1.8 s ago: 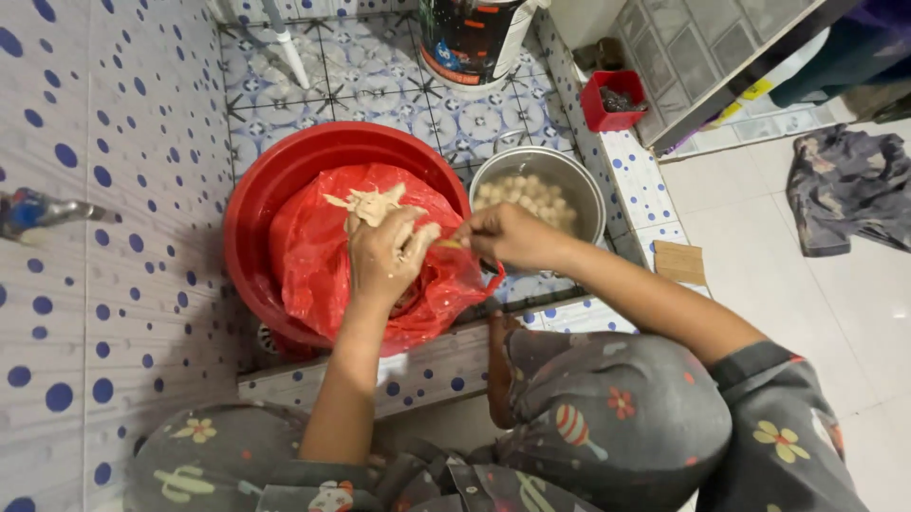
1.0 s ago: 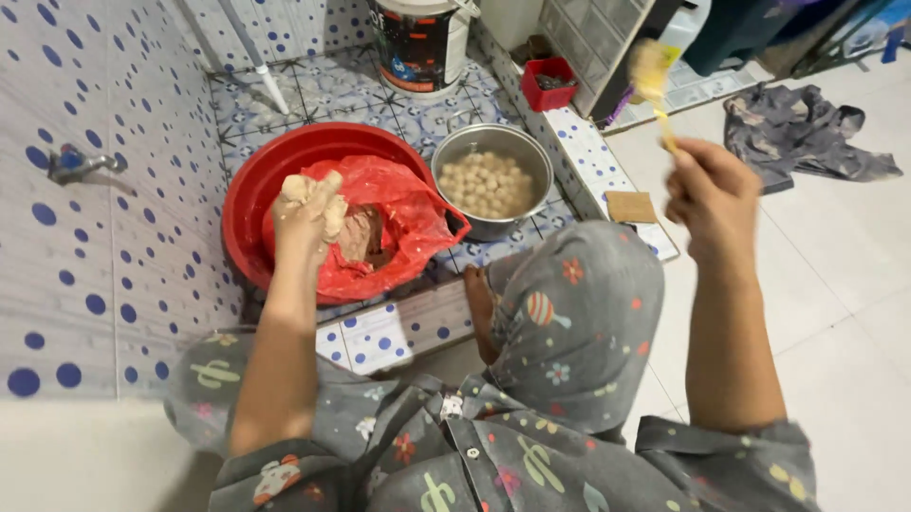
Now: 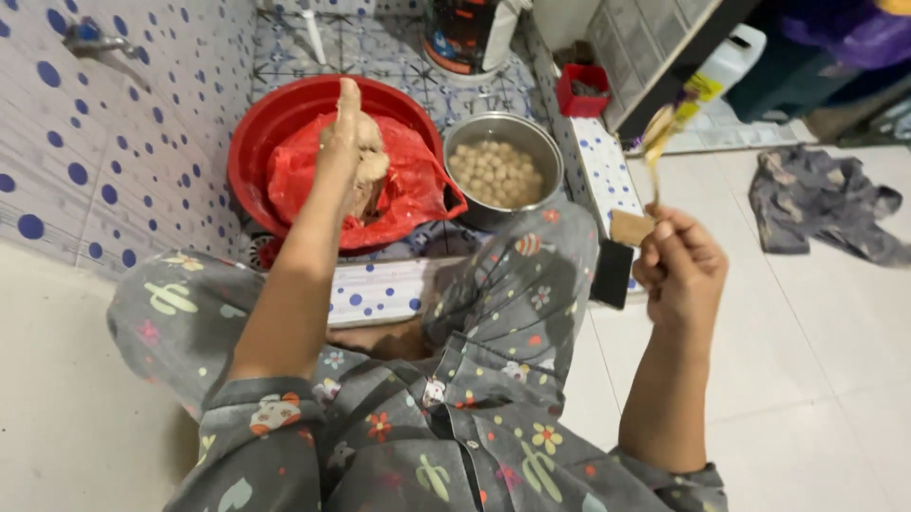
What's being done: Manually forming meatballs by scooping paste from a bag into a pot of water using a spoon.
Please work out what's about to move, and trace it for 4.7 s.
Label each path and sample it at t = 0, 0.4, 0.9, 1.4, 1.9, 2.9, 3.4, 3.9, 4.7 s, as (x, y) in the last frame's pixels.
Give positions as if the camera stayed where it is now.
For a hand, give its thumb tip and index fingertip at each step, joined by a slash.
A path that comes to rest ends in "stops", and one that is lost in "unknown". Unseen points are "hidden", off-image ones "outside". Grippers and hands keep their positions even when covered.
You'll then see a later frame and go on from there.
gold spoon: (653, 159) (602, 126) (463, 97) (391, 76) (437, 156) (531, 170) (514, 172) (515, 159) (428, 176)
handful of beige meatball paste: (363, 145) (383, 137) (374, 125) (373, 139) (377, 162) (384, 158) (386, 156) (374, 149) (405, 142)
left hand: (358, 92)/(370, 137) (405, 124)/(398, 122) (401, 111)/(391, 110) (401, 136)/(389, 131) (399, 168)/(391, 160) (402, 156)/(395, 158) (399, 155)/(394, 157) (383, 137)/(382, 144) (421, 150)/(423, 146)
right hand: (665, 224)/(659, 209) (618, 172)/(613, 161) (492, 126)/(487, 118) (431, 101)/(416, 91) (467, 170)/(459, 170) (545, 180)/(542, 181) (531, 184)/(526, 183) (528, 181)/(530, 180) (451, 186)/(434, 183)

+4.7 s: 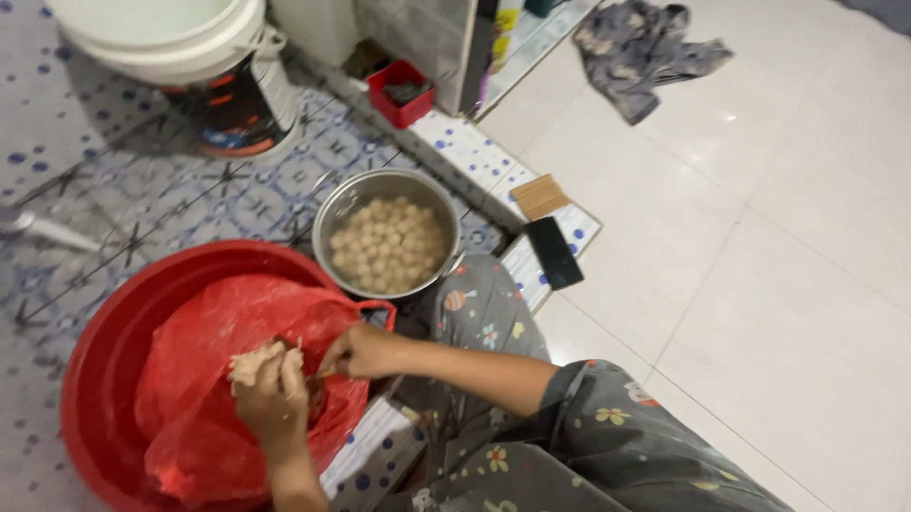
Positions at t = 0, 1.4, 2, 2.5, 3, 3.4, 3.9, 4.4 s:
gold spoon: (317, 375) (334, 367) (332, 367) (330, 369) (327, 356) (263, 361) (221, 393) (322, 339)
handful of beige meatball paste: (263, 368) (239, 397) (228, 403) (234, 402) (236, 408) (226, 415) (241, 400) (261, 394)
left hand: (288, 359)/(287, 355) (255, 374)/(239, 375) (244, 371)/(234, 370) (248, 376)/(240, 390) (256, 385)/(247, 392) (246, 379)/(240, 384) (252, 379)/(250, 386) (285, 375)/(278, 378)
right hand: (349, 366)/(328, 374) (377, 368)/(364, 365) (377, 367)/(363, 364) (377, 368)/(363, 366) (371, 359)/(358, 354) (329, 361)/(304, 358) (291, 378)/(260, 382) (364, 338)/(349, 337)

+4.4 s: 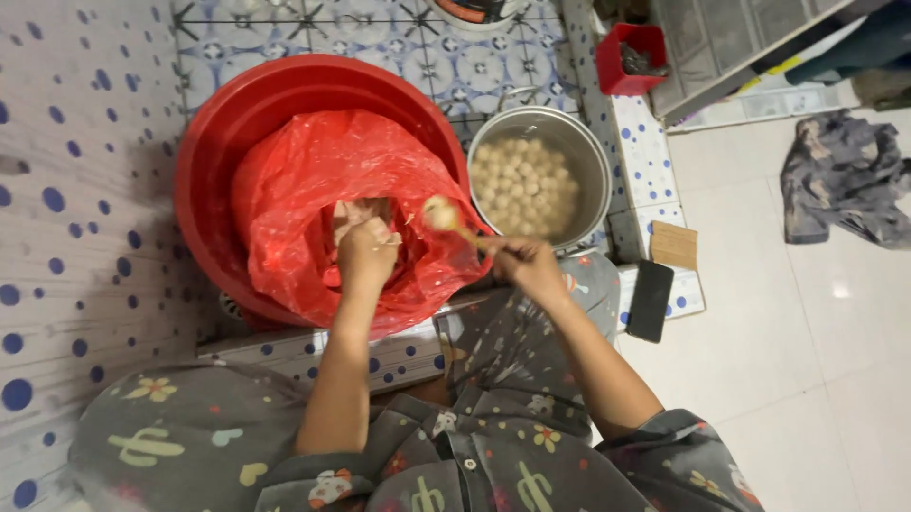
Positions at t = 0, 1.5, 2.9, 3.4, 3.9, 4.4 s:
gold spoon: (461, 229) (434, 305) (461, 246) stops
handful of beige meatball paste: (370, 235) (395, 267) (361, 252) (370, 257) stops
left hand: (398, 234)/(391, 232) (380, 250)/(395, 261) (398, 248)/(377, 256) (405, 253)/(393, 247) (399, 250)/(388, 243) (402, 248)/(387, 251)
right hand: (496, 254)/(484, 243) (479, 324)/(463, 316) (493, 283)/(485, 268) stops

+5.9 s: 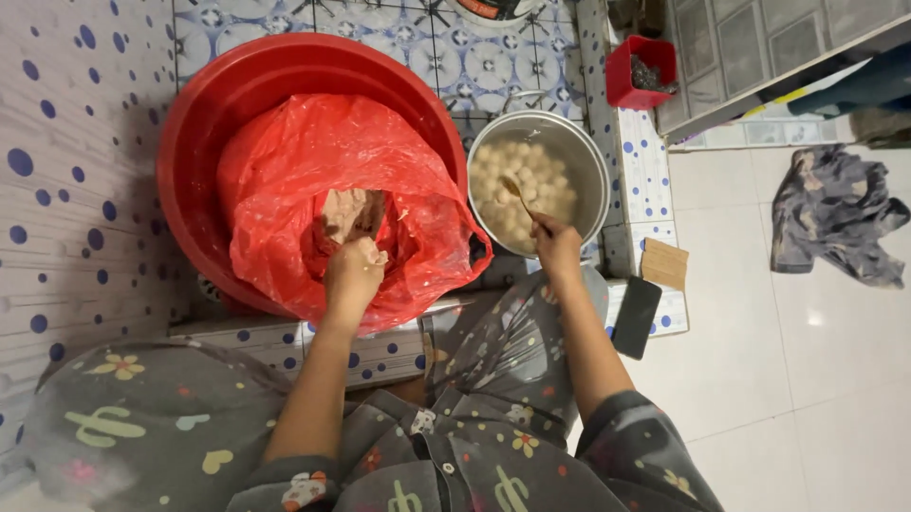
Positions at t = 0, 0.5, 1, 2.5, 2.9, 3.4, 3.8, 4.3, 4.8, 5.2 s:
gold spoon: (521, 199) (546, 180) (551, 177) (555, 173) (559, 175) (558, 177) (562, 175) (557, 171) (555, 166) (555, 163)
handful of beige meatball paste: (364, 256) (351, 239) hidden (366, 229) (369, 235) (372, 241) hidden hidden hidden hidden
left hand: (382, 258)/(376, 260) (375, 248)/(367, 235) (350, 256)/(352, 254) (370, 248)/(371, 241) (376, 224)/(380, 231) (387, 254)/(387, 257) (368, 238)/(370, 226) (386, 231)/(372, 232) (382, 220)/(371, 229) (382, 234)/(383, 247)
right hand: (536, 228)/(533, 217) (555, 214)/(556, 205) (558, 211)/(559, 201) (561, 210)/(562, 200) (563, 210)/(566, 199) (562, 210)/(565, 199) (565, 208)/(567, 198) (563, 205)/(566, 195) (558, 201)/(560, 192) (560, 197)/(561, 188)

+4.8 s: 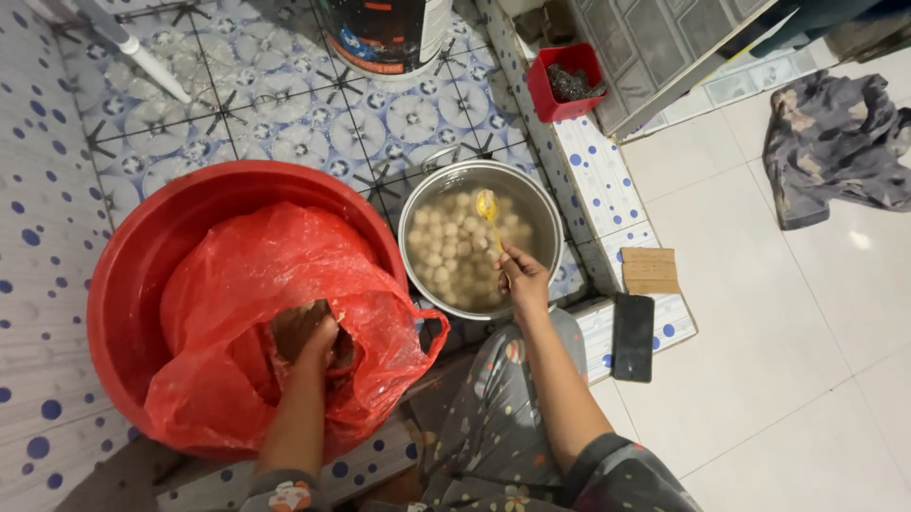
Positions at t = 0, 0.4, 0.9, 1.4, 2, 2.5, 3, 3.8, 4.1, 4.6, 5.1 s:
gold spoon: (491, 220) (490, 219) (490, 218) (483, 219) (481, 223) (476, 220) (527, 238) (487, 329) (436, 355) (425, 355) (405, 366)
handful of beige meatball paste: hidden hidden hidden (286, 324) (263, 389) (303, 376) (288, 463) (261, 477) (272, 388) (270, 389) (276, 398)
left hand: (345, 306)/(339, 314) (350, 319)/(357, 327) (349, 313)/(345, 332) (321, 330)/(305, 325) (290, 361)/(267, 364) (329, 356)/(316, 367) (271, 453)/(296, 424) (271, 466)/(263, 404) (273, 359)/(273, 348) (295, 362)/(282, 373) (314, 384)/(291, 375)
right hand: (503, 256)/(504, 244) (503, 253)/(503, 241) (503, 251)/(503, 239) (495, 254)/(495, 242) (494, 256)/(494, 243) (491, 253)/(491, 238) (535, 278)/(536, 261) (510, 377)/(503, 353) (467, 398)/(463, 373) (456, 398)/(451, 375) (439, 412)/(432, 389)

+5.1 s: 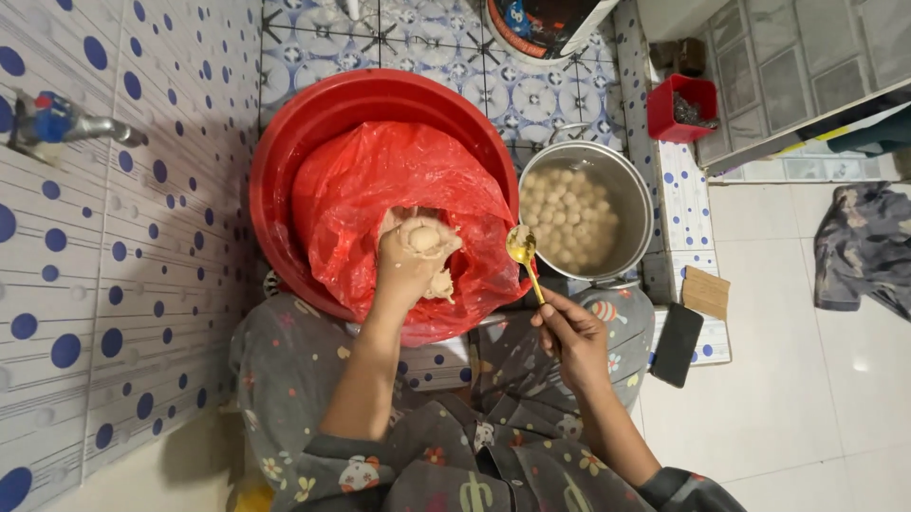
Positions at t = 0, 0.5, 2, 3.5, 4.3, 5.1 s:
gold spoon: (528, 263) (510, 247) (572, 230) (488, 289) stops
left hand: (461, 245)/(443, 232) (457, 239)/(446, 228) (447, 248)/(431, 255) (411, 212)/(429, 236) (449, 247)/(444, 249) (459, 248)/(450, 240)
right hand: (548, 310)/(545, 290) (538, 293)/(533, 272) (582, 259)/(578, 247) (523, 319)/(512, 305) stops

